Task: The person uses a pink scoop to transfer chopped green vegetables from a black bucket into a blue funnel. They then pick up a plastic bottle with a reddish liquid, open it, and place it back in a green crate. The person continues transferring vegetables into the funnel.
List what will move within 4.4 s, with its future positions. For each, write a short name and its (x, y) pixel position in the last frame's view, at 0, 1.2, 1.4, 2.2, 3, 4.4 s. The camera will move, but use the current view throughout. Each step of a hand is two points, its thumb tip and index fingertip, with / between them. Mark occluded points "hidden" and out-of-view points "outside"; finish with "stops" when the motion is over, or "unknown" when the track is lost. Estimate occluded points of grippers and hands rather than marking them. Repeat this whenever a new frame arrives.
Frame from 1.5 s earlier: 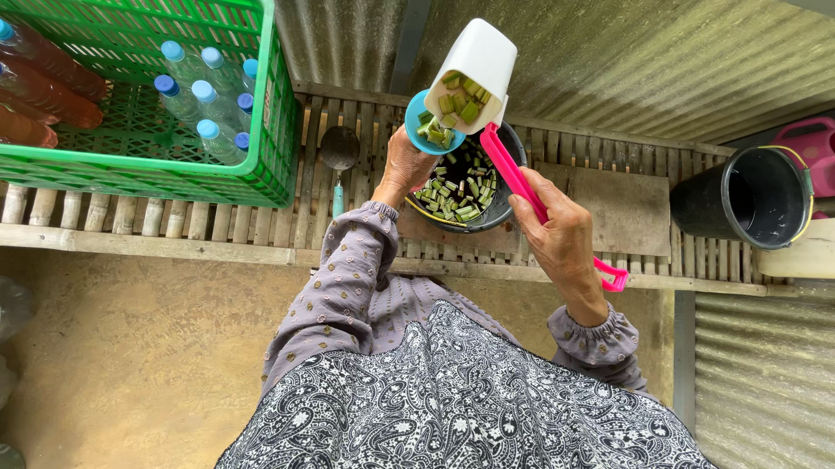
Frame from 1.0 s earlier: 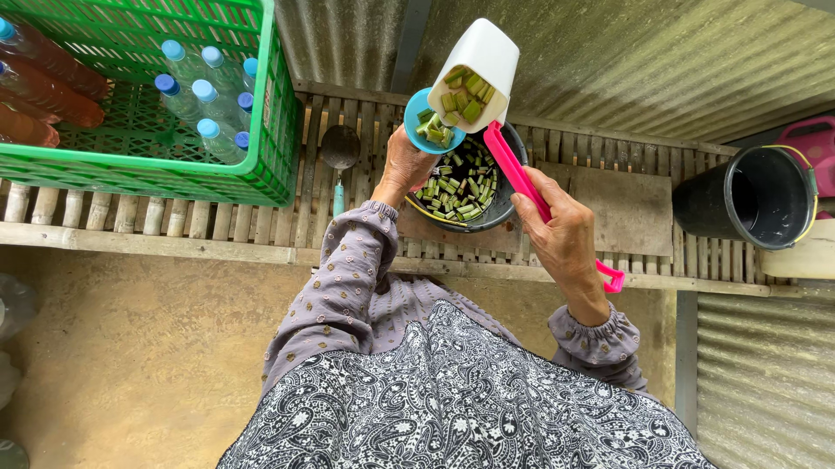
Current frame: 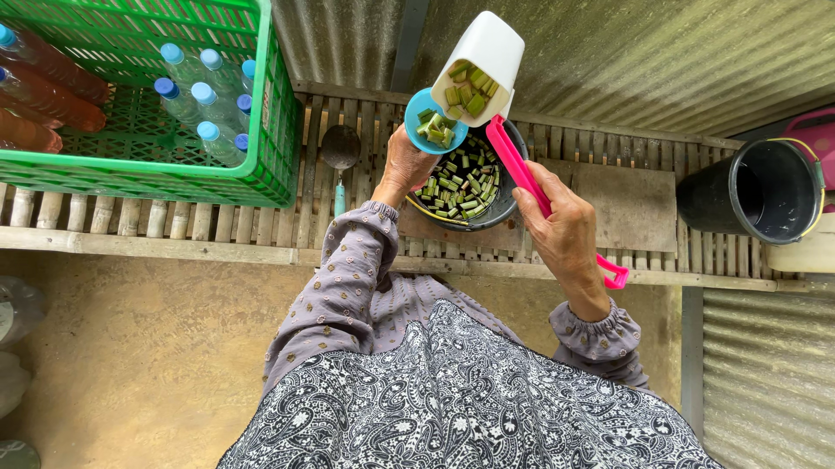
white scoop with pink handle: (496, 126) (492, 130) (491, 131) (473, 188) (466, 184) (498, 132)
blue funnel: (434, 122) (430, 121) (431, 122) (417, 133) (419, 136) (426, 126)
left hand: (448, 138)/(440, 128) (444, 137)/(436, 127) (445, 137)/(436, 126) (438, 154)/(430, 144) (437, 154)/(431, 147) (441, 142)/(435, 132)
right hand: (516, 191)/(527, 161) (516, 195)/(526, 165) (514, 196)/(523, 165) (485, 217)/(485, 203) (480, 202)/(478, 197) (528, 203)/(530, 170)

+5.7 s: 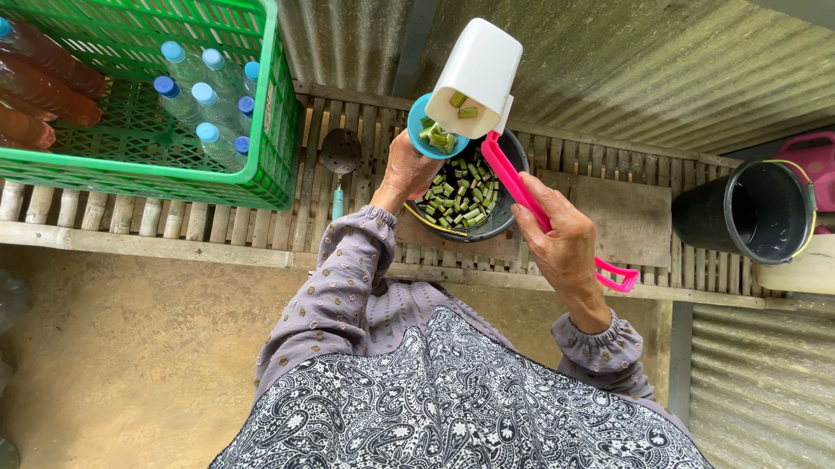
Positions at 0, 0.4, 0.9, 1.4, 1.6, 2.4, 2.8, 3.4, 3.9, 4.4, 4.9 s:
white scoop with pink handle: (491, 139) (496, 139) (495, 139) (495, 141) (493, 142) (494, 141) (495, 142) (484, 150) (519, 144) (465, 190) (517, 171)
right hand: (514, 209)/(525, 173) (516, 209)/(526, 174) (515, 208)/(528, 174) (514, 209)/(527, 174) (513, 211)/(526, 176) (514, 208)/(526, 173) (515, 211)/(528, 177) (514, 210)/(518, 182) (524, 194)/(530, 172) (475, 199)/(476, 198) (538, 211)/(533, 196)

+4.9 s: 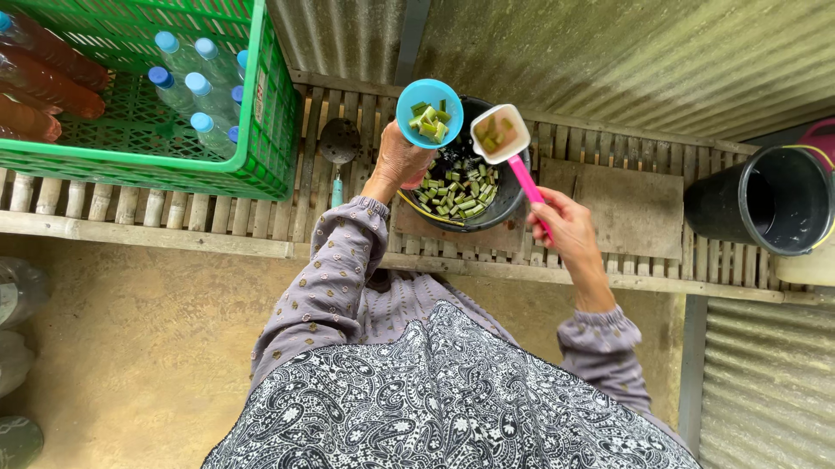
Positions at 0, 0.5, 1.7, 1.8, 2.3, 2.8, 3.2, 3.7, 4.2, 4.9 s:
white scoop with pink handle: (515, 162) (515, 132) (496, 133) (494, 132) (492, 123) (495, 126) (493, 127) (489, 130) (492, 123) (496, 129)
right hand: (536, 203)/(531, 188) (540, 204)/(542, 174) (516, 201)/(529, 167) (516, 202)/(527, 167) (512, 188)/(524, 155) (516, 194)/(529, 160) (515, 196)/(529, 162) (510, 199)/(524, 164) (511, 188)/(524, 156) (517, 198)/(530, 164)

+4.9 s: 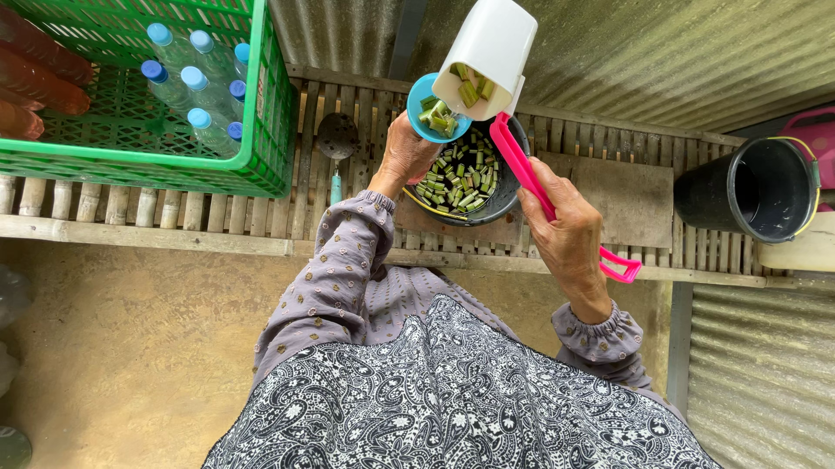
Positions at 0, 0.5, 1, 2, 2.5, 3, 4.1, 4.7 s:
white scoop with pink handle: (500, 124) (500, 125) (487, 130) (491, 152) (464, 174) (531, 141) (492, 120) (499, 117)
right hand: (520, 193)/(534, 159) (520, 193)/(533, 159) (511, 193)/(520, 165) (506, 186)/(505, 170) (475, 190)/(474, 182) (551, 199)/(550, 176) (512, 190)/(524, 154) (518, 189)/(531, 152)

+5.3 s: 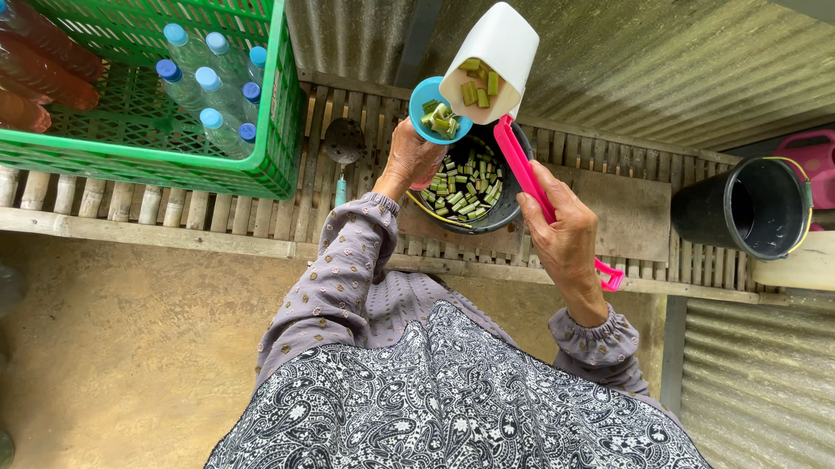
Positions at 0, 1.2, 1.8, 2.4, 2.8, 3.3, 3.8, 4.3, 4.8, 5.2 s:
white scoop with pink handle: (504, 126) (499, 129) (502, 129) (503, 131) (491, 133) (493, 135) (530, 134) (463, 177) (478, 170) (536, 134)
blue funnel: (440, 112) (439, 113) (439, 113) (440, 113) (438, 113) (438, 115) (435, 117) (424, 124) (427, 120) (437, 114)
left hand: (452, 131)/(445, 127) (452, 130)/(445, 124) (451, 130)/(445, 124) (451, 131)/(444, 123) (452, 130)/(445, 124) (451, 131)/(445, 123) (447, 138)/(443, 129) (444, 151)/(436, 136) (443, 145)/(438, 135) (445, 134)/(443, 126)
right hand: (521, 196)/(535, 161) (518, 199)/(532, 163) (521, 200)/(535, 163) (522, 199)/(535, 163) (514, 197)/(522, 166) (516, 199)/(525, 168) (530, 191)/(540, 167) (474, 194)/(476, 190) (490, 196)/(489, 184) (555, 199)/(557, 173)

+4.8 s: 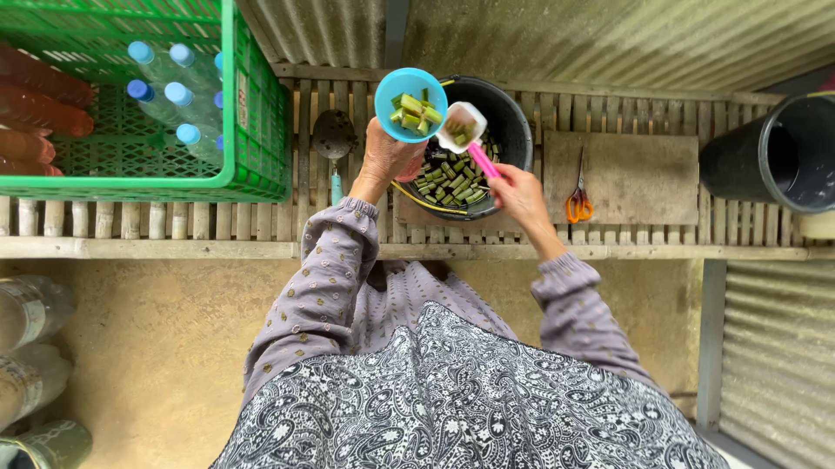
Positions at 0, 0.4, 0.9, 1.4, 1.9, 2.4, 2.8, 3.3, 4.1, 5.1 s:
white scoop with pink handle: (474, 150) (523, 108) (476, 107) (476, 110) (475, 113) (474, 115) (475, 115) (472, 115) (472, 118) (454, 160)
right hand: (488, 176)/(487, 163) (549, 179)/(551, 148) (509, 178)/(519, 138) (508, 182)/(518, 140) (508, 184)/(516, 144) (508, 188)/(514, 147) (508, 188)/(515, 149) (507, 184)/(512, 150) (507, 185)/(513, 151) (465, 175)/(466, 170)

